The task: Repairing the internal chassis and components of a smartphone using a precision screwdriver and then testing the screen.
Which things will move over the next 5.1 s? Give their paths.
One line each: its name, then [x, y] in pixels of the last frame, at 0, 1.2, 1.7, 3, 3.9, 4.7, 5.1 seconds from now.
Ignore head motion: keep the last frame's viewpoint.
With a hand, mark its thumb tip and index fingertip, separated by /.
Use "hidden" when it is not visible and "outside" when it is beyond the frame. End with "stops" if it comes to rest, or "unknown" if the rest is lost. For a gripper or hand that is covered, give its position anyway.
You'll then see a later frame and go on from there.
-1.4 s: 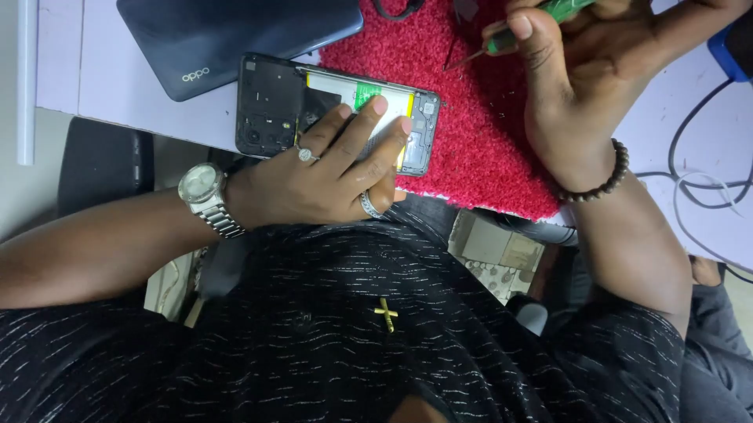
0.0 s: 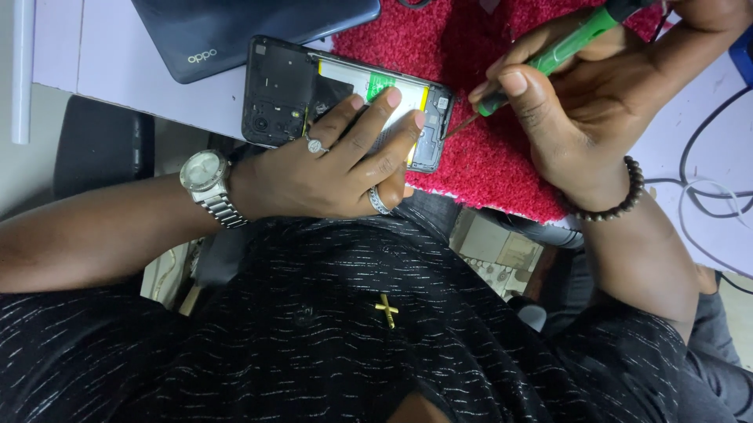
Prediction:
green precision screwdriver: [567, 47] [537, 132] [538, 122] [619, 71] [583, 16] [578, 84] [529, 98]
right hand: [509, 63]/outside [475, 167]/[555, 78] [474, 155]/[566, 59] [519, 68]/[730, 14] [529, 7]/outside [480, 97]/[699, 27] [449, 125]/[601, 36]

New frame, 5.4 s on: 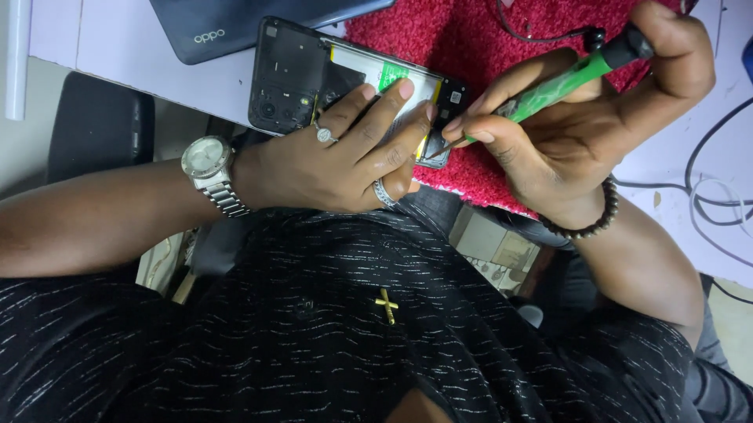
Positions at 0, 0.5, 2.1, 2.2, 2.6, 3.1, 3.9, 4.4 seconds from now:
green precision screwdriver: [553, 90] [550, 89] [550, 153] [549, 153] [524, 174] [518, 169] [504, 167] [493, 187]
right hand: [465, 117]/[632, 25] [468, 113]/[627, 26] [538, 107]/[496, 168] [581, 117]/[490, 167] [594, 165]/[461, 142] [468, 194]/[565, 158] [458, 204]/[539, 146] [448, 210]/[526, 182]

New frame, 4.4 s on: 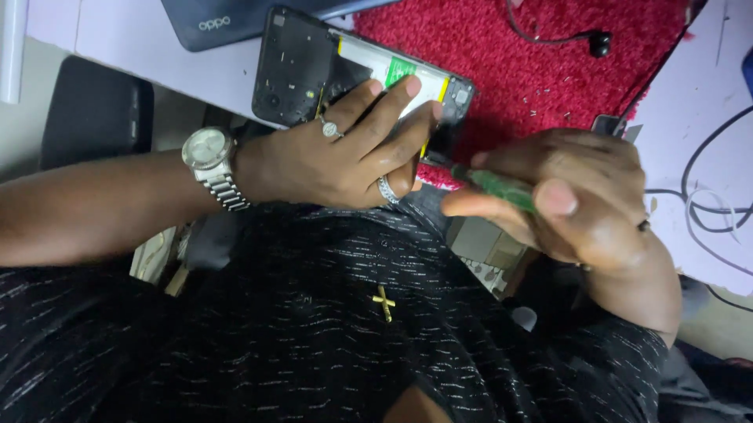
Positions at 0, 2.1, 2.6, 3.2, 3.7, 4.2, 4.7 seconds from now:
opened smartphone with exposed battery: [362, 86] [388, 101] [439, 122] [426, 93] [406, 83] stops
green precision screwdriver: [500, 187] hidden hidden [673, 24] [641, 16] [630, 21] [686, 39]
left hand: [418, 189]/[422, 128] [390, 142]/[455, 195] [414, 233]/[437, 233] [417, 164]/[447, 117] [428, 123]/[430, 107] [422, 124]/[428, 109] [424, 128]/[426, 112]

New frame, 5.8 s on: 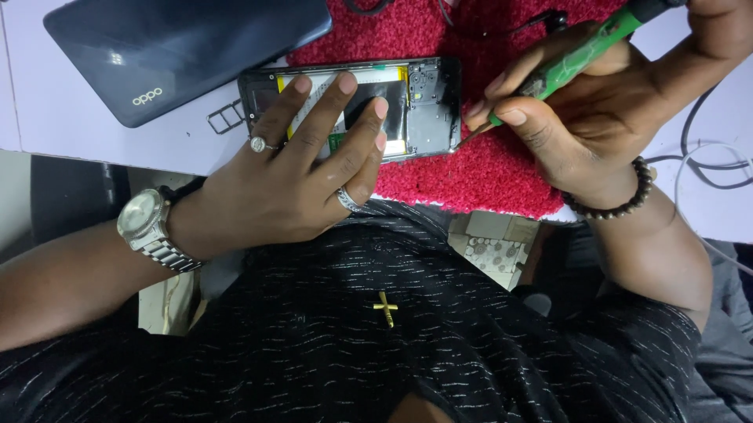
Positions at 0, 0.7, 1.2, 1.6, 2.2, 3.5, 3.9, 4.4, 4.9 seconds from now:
green precision screwdriver: [579, 58] [578, 66] [561, 187] [551, 159] [550, 162] [547, 156] [627, 32] [580, 27] [585, 28]
left hand: [382, 156]/[380, 136] [381, 160]/[378, 139] [384, 154]/[378, 135] [380, 154]/[380, 136] [383, 155]/[383, 133] [368, 176]/[369, 134] [378, 164]/[384, 135] [370, 174]/[381, 141] [371, 172]/[381, 139]
right hand: [504, 101]/outside [496, 106]/[692, 2] [491, 207]/[600, 208] [526, 188]/[580, 203] [508, 188]/[599, 176] [507, 195]/[602, 141] outside/[647, 22] outside/[582, 24] outside/[595, 15]

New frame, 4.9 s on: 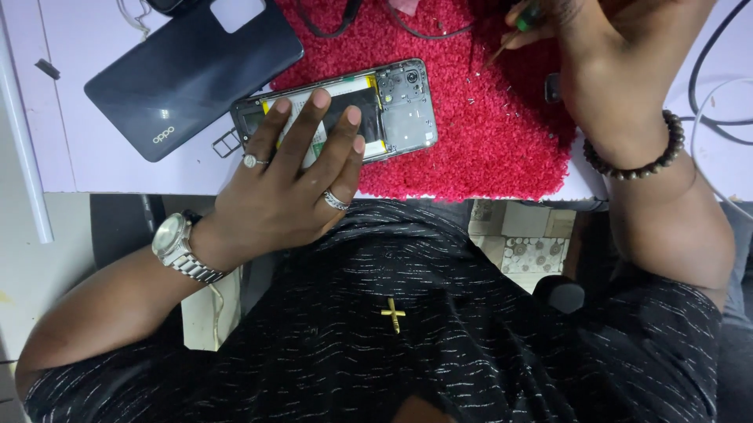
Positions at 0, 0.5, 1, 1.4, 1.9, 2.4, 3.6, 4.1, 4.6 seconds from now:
green precision screwdriver: [533, 14] [511, 64] [493, 74] [509, 70] [482, 67] [495, 78] [433, 140] [436, 137] [470, 123]
left hand: [360, 176]/[360, 144] [362, 154]/[355, 140] [356, 173]/[356, 133] [348, 165]/[356, 134] [357, 181]/[353, 129] [360, 179]/[356, 133] [358, 183]/[355, 138] [361, 184]/[361, 144] [358, 181]/[362, 140]
right hand: outside/[542, 1] [459, 77]/[588, 11] [454, 81]/[585, 26] [463, 88]/[598, 24] [445, 76]/[547, 14] [451, 88]/[580, 35] [439, 161]/[448, 160] [424, 173]/[456, 169] [417, 148]/[472, 138]

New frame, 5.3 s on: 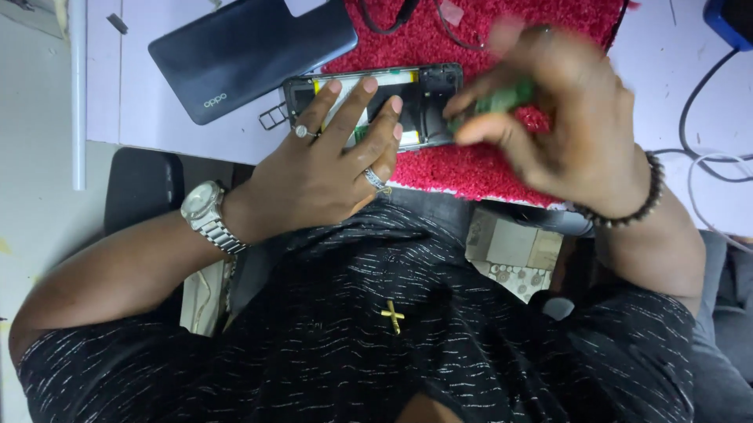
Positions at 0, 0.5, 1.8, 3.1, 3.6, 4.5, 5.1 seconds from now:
green precision screwdriver: [500, 101] [576, 37] outside [483, 45] [479, 21] [466, 53] [491, 37]
left hand: [390, 169]/[396, 134] [393, 157]/[398, 135] [390, 151]/[395, 134] [389, 170]/[396, 136] [388, 173]/[391, 139] [390, 172]/[395, 135] [395, 168]/[399, 137]
right hand: [457, 134]/[491, 49] outside outside [464, 60]/[506, 8] [428, 66]/outside [450, 78]/[442, 53] [432, 69]/[466, 23]

